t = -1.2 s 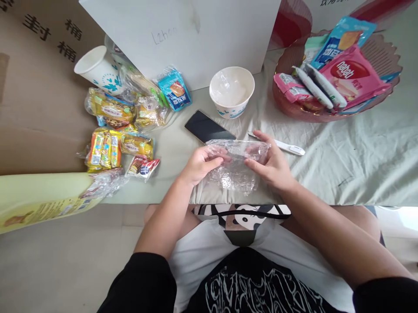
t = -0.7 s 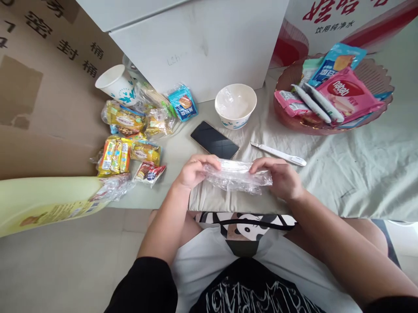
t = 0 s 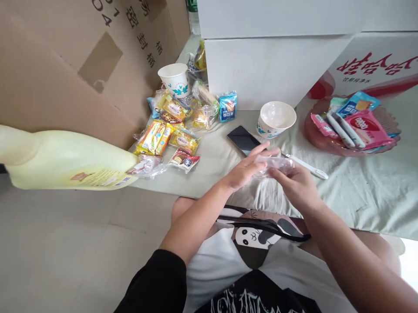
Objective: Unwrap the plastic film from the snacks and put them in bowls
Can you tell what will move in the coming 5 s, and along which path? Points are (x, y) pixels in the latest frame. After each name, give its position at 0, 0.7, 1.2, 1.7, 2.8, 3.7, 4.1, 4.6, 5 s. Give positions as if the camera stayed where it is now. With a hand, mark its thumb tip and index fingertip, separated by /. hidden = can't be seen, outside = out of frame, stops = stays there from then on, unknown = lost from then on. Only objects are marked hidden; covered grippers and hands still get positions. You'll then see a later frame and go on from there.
small blue snack packet: (227, 107) (227, 107) (242, 119) (272, 176) (264, 146) (256, 149) (273, 167) (276, 157) (278, 168)
clear plastic film: (227, 103) (227, 103) (242, 91) (278, 167) (267, 147) (255, 148) (258, 156) (262, 162) (263, 165)
white utility knife: (306, 165) (306, 165) hidden hidden (308, 157) (319, 154) (331, 151) stops
left hand: (267, 160)/(272, 151) (222, 124)/(220, 135) (223, 125)/(228, 133) (274, 188)/(282, 173) (270, 157)/(254, 137) (246, 137)/(243, 141) (245, 137)/(248, 144) (254, 141)/(250, 147) (265, 146)/(256, 163)
right hand: (272, 166)/(277, 164) (238, 110)/(237, 97) (241, 129)/(243, 129) (283, 167)/(286, 160) (305, 162)/(304, 160) (310, 162)/(307, 154) (286, 173)/(283, 172) (281, 172)/(282, 173) (279, 173)/(278, 155)

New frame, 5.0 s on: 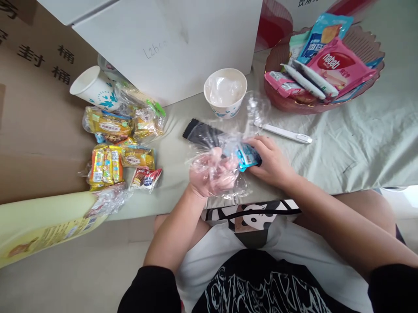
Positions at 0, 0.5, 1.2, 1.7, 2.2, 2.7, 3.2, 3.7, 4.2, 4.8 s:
small blue snack packet: (246, 156) (320, 98) (335, 85) stops
clear plastic film: (219, 165) (185, 146) (222, 157) (238, 143) (238, 152) (239, 150) (238, 150) (233, 151) (236, 211) (246, 186)
left hand: (212, 144)/(211, 165) (179, 135)/(179, 153) (171, 135)/(205, 137) (194, 144)/(193, 137) (209, 156)/(203, 136) (198, 148)/(194, 140) (202, 148)/(202, 143) (190, 143)/(190, 148) (206, 146)/(200, 156) (184, 158)/(230, 145)
right hand: (247, 162)/(239, 143) (305, 104)/(306, 99) (248, 152)/(255, 162) (275, 131)/(277, 123) (276, 135)/(277, 117) (288, 134)/(293, 135) (276, 140)/(269, 129) (275, 139)/(276, 143) (256, 166)/(248, 161) (245, 159)/(249, 166)

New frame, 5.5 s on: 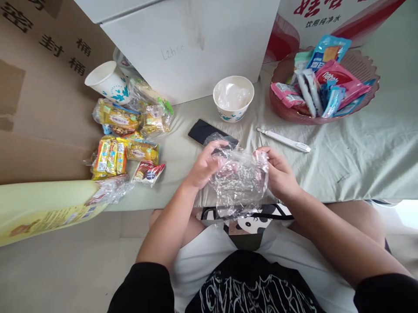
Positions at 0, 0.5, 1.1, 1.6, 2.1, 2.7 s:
clear plastic film: (238, 178) (238, 178) (256, 179) (240, 179) (243, 157) (245, 153)
left hand: (227, 160)/(231, 151) (229, 161)/(235, 154) (236, 162)/(238, 157) (222, 153)/(228, 160) (233, 162)/(232, 155) (221, 153)/(216, 155)
right hand: (254, 157)/(256, 158) (253, 171)/(255, 159) (255, 165)/(254, 155) (269, 157)/(258, 169) (252, 159)/(256, 155) (255, 159)/(260, 155)

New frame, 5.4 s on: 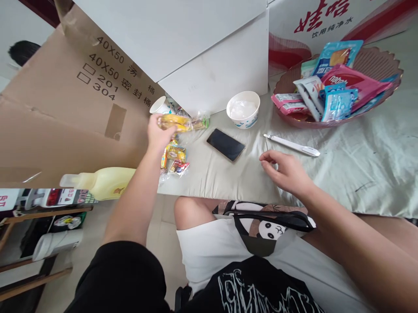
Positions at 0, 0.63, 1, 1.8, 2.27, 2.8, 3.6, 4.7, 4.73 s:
white utility knife: (293, 145) (293, 145) (293, 145) (285, 140) (267, 145) (248, 156) (244, 158) (257, 142) (257, 142)
yellow snack packet: hidden (244, 160) (251, 164) (242, 159) (231, 141) (230, 138) (231, 140) (237, 156) (237, 156)
yellow snack packet: hidden (244, 163) (250, 166) (243, 162) (233, 143) (231, 140) (231, 141) (235, 158) (235, 158)
clear plastic film: hidden (245, 173) (251, 169) (245, 160) (231, 140) (226, 138) (227, 140) (231, 153) (230, 154)
right hand: (265, 162)/(261, 164) (252, 171)/(252, 167) (253, 174)/(256, 177) (287, 150)/(283, 142) (265, 144)/(263, 151) (243, 158)/(247, 163) (243, 156)/(247, 171) (252, 164)/(251, 150) (254, 162)/(253, 153)

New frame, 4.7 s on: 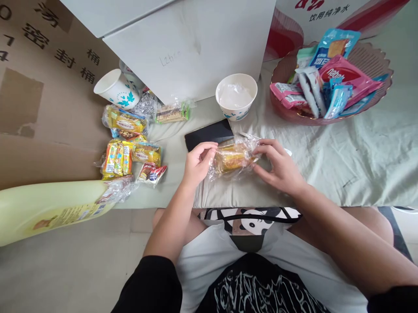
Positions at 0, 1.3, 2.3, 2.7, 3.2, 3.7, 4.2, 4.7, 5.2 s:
yellow snack packet: (233, 157) (247, 160) (365, 62) (370, 75) stops
yellow snack packet: (233, 161) (243, 170) (302, 92) stops
clear plastic film: (233, 158) (230, 180) (227, 167) (225, 169) (230, 171) (215, 218) (236, 170) (249, 178) (255, 181)
left hand: (215, 148)/(216, 149) (204, 151)/(221, 166) (197, 144)/(192, 159) (203, 152)/(198, 162) (205, 149)/(200, 167) (165, 175)/(181, 194) (186, 144)/(183, 158) (216, 156)/(206, 146) (209, 162)/(203, 144)
right hand: (254, 165)/(252, 154) (249, 188)/(245, 144) (346, 120)/(406, 74) (284, 147)/(283, 139) (316, 134)/(307, 133) (235, 185)/(233, 159) (265, 153)/(275, 133) (256, 158)/(257, 156) (261, 152)/(263, 155)

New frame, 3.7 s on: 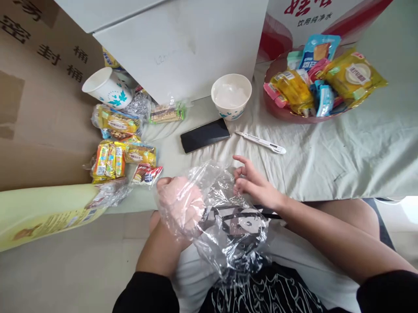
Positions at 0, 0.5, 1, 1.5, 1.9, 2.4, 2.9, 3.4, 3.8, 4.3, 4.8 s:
clear plastic film: (214, 217) (234, 168) (247, 175) (253, 178) (242, 166) (252, 163) (254, 168) (254, 161) (258, 156) (253, 153) (237, 154)
left hand: (161, 176)/(178, 195) (183, 144)/(181, 158) (214, 155)/(203, 145) (207, 161)/(201, 144) (189, 144)/(191, 144) (209, 161)/(205, 143) (199, 155)/(206, 155) (205, 175)/(210, 157) (201, 155)/(203, 156) (190, 139)/(197, 149) (174, 131)/(190, 138)
right hand: (234, 183)/(230, 158) (261, 151)/(271, 131) (253, 156)/(254, 154) (257, 150)/(260, 153) (268, 142)/(268, 145) (283, 131)/(282, 135) (281, 130)/(282, 133) (286, 129)/(289, 130) (287, 127)/(291, 129) (282, 130)/(286, 127) (272, 140)/(282, 141)

